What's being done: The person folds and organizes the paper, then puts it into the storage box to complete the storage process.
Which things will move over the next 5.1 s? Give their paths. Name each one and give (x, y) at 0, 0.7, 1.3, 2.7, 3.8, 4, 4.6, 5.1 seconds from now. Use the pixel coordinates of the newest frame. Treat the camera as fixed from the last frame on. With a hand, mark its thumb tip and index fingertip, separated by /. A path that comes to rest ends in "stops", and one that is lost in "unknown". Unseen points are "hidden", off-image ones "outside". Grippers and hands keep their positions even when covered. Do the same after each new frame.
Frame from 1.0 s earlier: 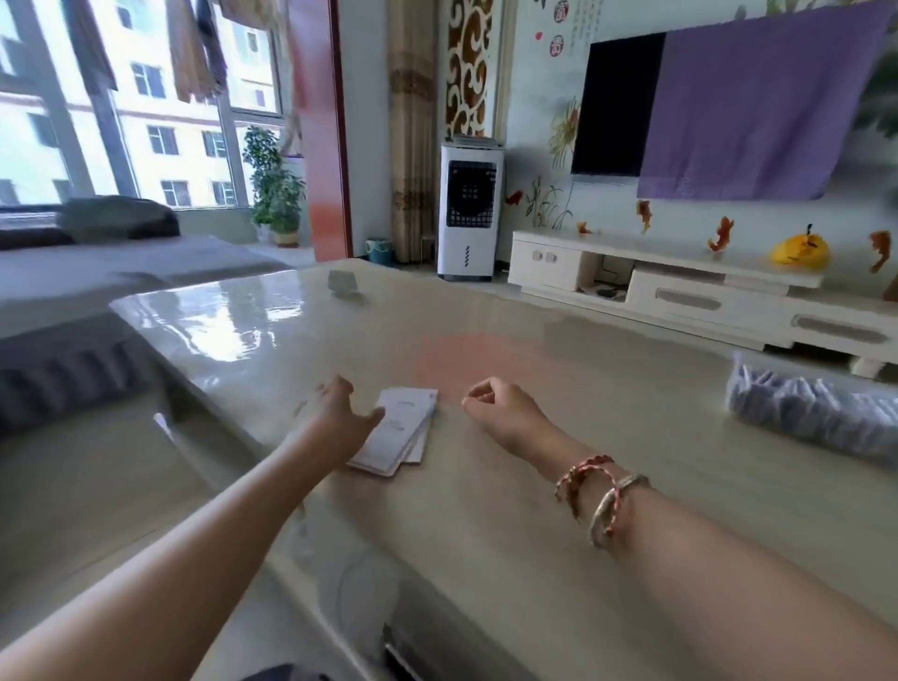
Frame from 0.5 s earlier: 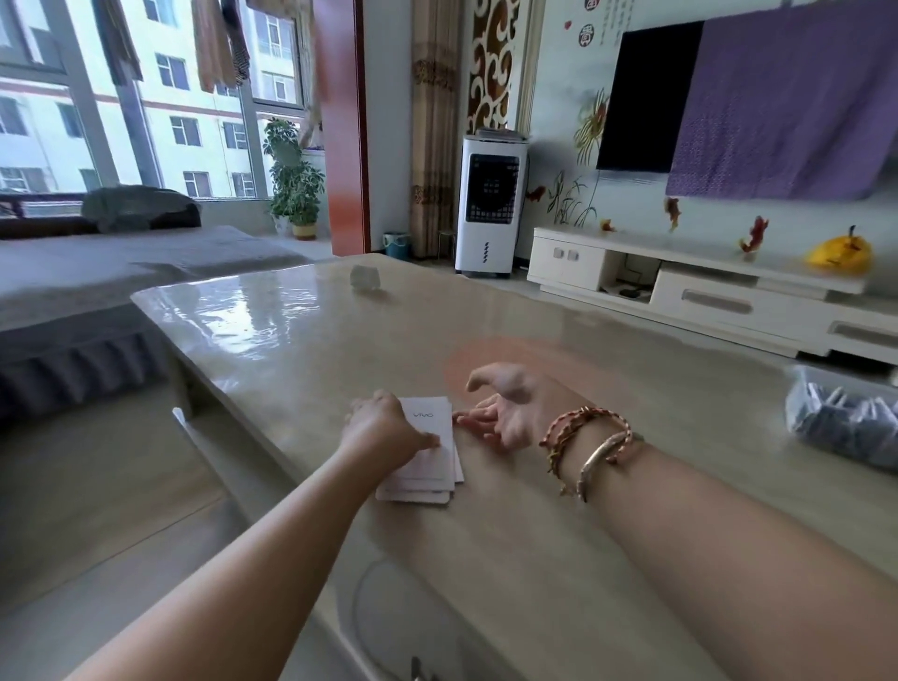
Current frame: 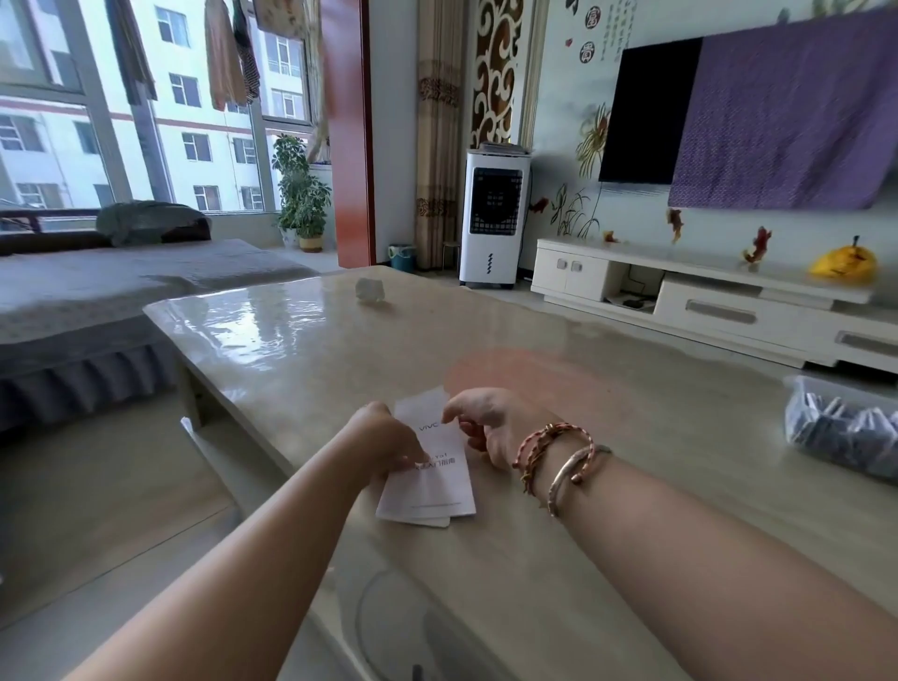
white paper leaflets: (427, 461) (794, 481) outside outside outside outside outside hidden
clear plastic storage box with lid: (846, 428) (846, 428) (846, 428) (846, 428) (846, 428) (846, 428) (865, 484) outside
left hand: (425, 467)/(404, 445) (718, 353)/(720, 385) (854, 467)/(844, 473) (860, 370)/(843, 380) outside outside/(891, 342) (785, 403)/(803, 402) outside/(888, 398)
right hand: (450, 420)/(460, 418) (764, 424)/(743, 423) outside outside outside outside outside outside

